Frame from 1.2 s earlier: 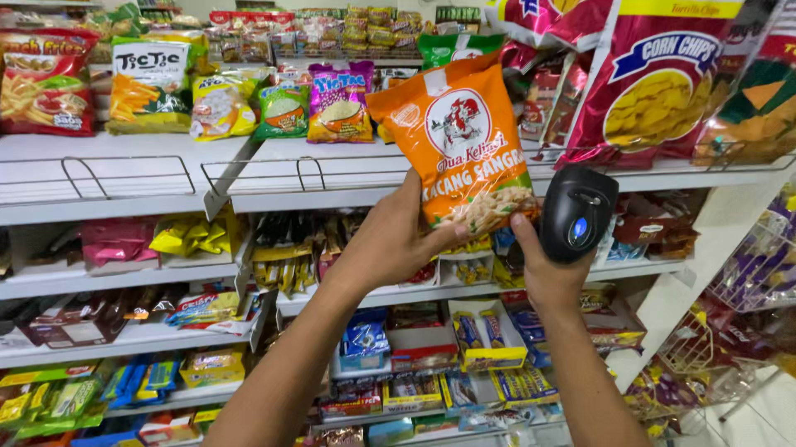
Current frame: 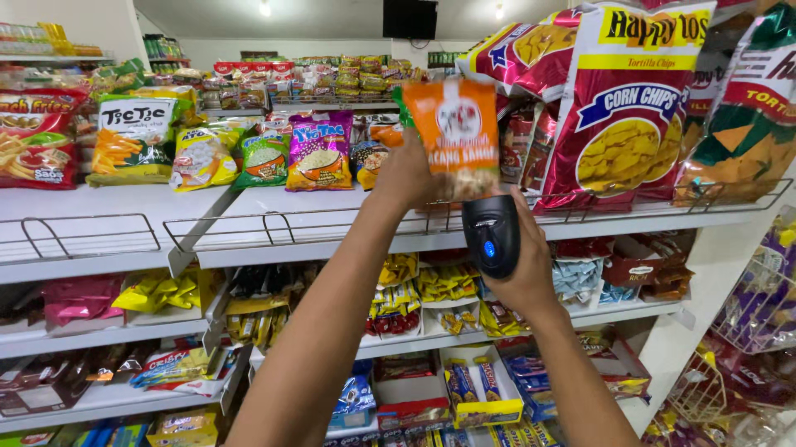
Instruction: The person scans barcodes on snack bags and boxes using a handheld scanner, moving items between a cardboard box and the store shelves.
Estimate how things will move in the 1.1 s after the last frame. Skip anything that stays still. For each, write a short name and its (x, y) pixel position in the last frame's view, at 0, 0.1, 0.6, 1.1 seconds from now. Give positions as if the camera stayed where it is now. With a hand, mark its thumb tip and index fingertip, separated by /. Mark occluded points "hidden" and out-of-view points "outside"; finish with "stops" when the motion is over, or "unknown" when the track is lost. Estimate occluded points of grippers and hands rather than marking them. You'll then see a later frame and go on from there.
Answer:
orange bag of roasted peanuts: (453, 139) (452, 150) (460, 143) (462, 154)
black handheld barcode scanner: (491, 233) (486, 237) (493, 236) (493, 288)
left hand: (450, 176)/(416, 136) (449, 177)/(412, 146) (504, 181)/(498, 185) (426, 267)/(427, 253)
right hand: (480, 253)/(495, 194) (481, 254)/(494, 193) (478, 248)/(503, 191) (451, 291)/(463, 279)

